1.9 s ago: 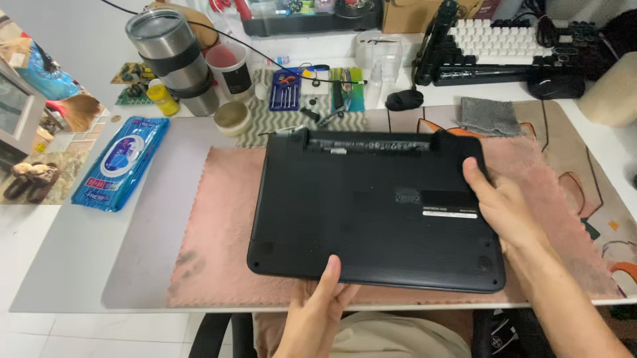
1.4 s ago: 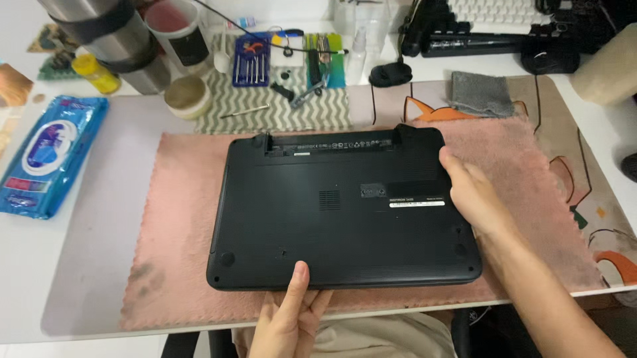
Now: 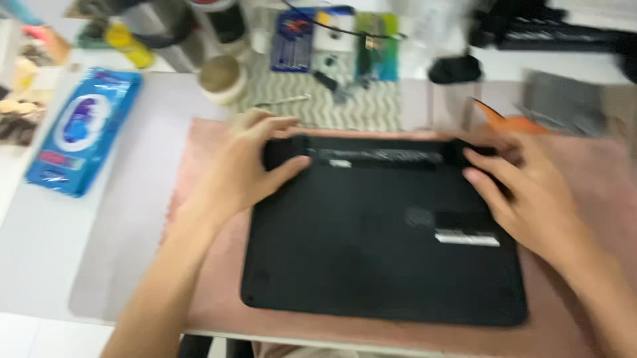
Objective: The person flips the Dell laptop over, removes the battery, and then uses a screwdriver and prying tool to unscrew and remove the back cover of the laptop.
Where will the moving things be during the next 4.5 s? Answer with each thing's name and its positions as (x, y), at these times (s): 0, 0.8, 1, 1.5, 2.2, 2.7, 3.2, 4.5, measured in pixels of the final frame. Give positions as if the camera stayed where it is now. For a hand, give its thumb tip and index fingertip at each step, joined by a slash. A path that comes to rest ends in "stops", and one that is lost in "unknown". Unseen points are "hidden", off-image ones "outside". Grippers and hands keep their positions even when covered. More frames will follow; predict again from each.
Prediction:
black Dell laptop: (383, 229) (370, 214) stops
small round black rubber foot: (329, 61) (329, 61) (342, 70) (382, 100) (460, 159) (464, 157) (454, 163) (499, 143)
left hand: (305, 164)/(296, 125) (288, 149)/(292, 147) (288, 147)/(289, 146) (286, 148)/(290, 144) (377, 164)/(382, 154) (455, 156)/(458, 143) (446, 157)/(453, 146) (430, 148)/(437, 150)
right hand: (474, 179)/(470, 158) (347, 63)/(335, 64) (331, 66)/(335, 77) (331, 63)/(334, 70) (465, 181)/(472, 168) (468, 189)/(511, 148) (456, 186)/(459, 165) (506, 151)/(494, 141)

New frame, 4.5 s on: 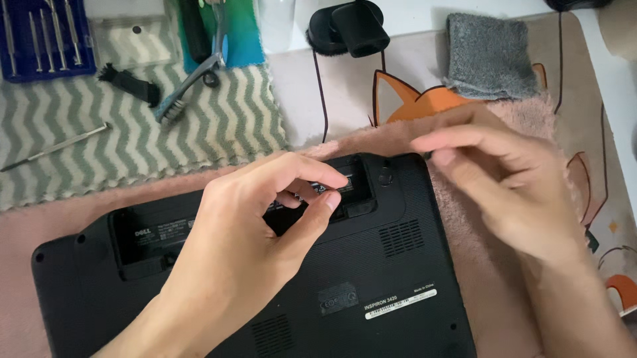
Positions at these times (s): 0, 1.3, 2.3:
left hand: (333, 199)/(344, 195) (338, 211)/(347, 197) (330, 216)/(342, 202)
right hand: (436, 161)/(419, 147) (401, 193)/(388, 173) (382, 180)/(417, 170)

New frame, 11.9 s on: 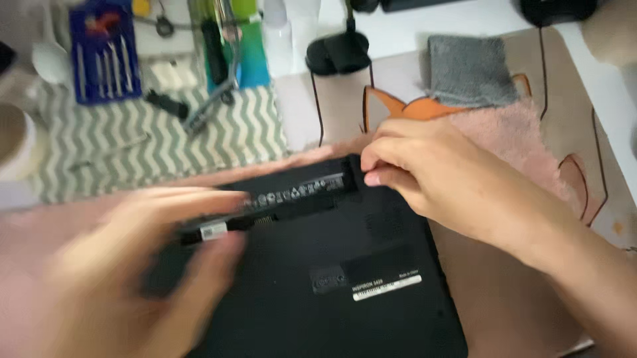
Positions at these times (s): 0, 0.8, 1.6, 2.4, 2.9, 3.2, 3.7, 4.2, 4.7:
small round black rubber foot: hidden (386, 172) (388, 189) (384, 186) (383, 186) (386, 188) (393, 197) (383, 179) (384, 189)
right hand: (371, 187)/(371, 190) (399, 182)/(390, 183) (394, 210)/(399, 191) (387, 209)/(391, 204) (393, 203)/(388, 201) (392, 208)/(386, 200) (406, 211)/(396, 211) (395, 194)/(385, 194) (394, 201)/(389, 212)

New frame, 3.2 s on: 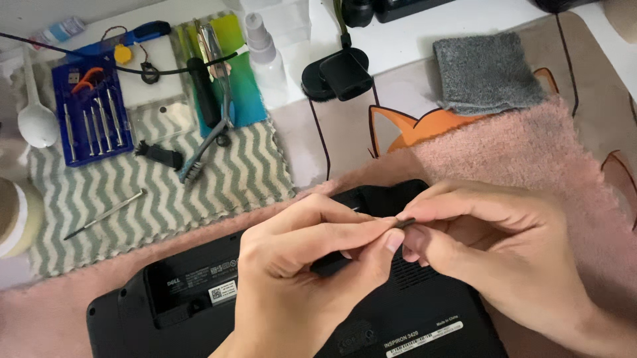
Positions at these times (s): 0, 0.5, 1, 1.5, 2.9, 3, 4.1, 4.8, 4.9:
small round black rubber foot: (403, 223) (411, 230) (397, 211) (401, 224) (391, 232) (394, 230) (409, 224) (389, 228) (390, 226)
left hand: (400, 241)/(396, 233) (403, 243)/(405, 239) (388, 228)/(395, 226) (392, 235)/(396, 246) (368, 223)/(381, 242) (367, 224)/(380, 241) (396, 245)/(400, 235) (379, 236)/(384, 247) (383, 237)/(388, 244)
right hand: (412, 242)/(404, 236) (428, 240)/(416, 243) (414, 226)/(402, 225) (414, 234)/(408, 247) (409, 239)/(402, 248) (410, 238)/(404, 244) (415, 237)/(411, 216) (420, 268)/(399, 235) (420, 267)/(399, 236)

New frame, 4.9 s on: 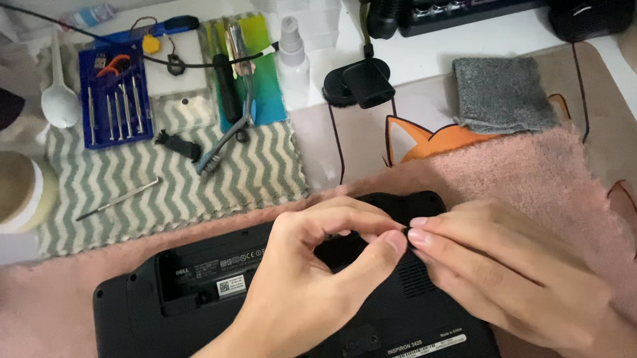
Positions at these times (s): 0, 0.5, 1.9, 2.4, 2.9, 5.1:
small round black rubber foot: (406, 232) (410, 203) hidden hidden hidden hidden
left hand: (400, 242)/(404, 249) (358, 213)/(373, 202) (324, 286)/(306, 297) (324, 288)/(302, 304) (369, 253)/(383, 261) outside
right hand: (432, 275)/(415, 243) (435, 215)/(421, 206) unknown

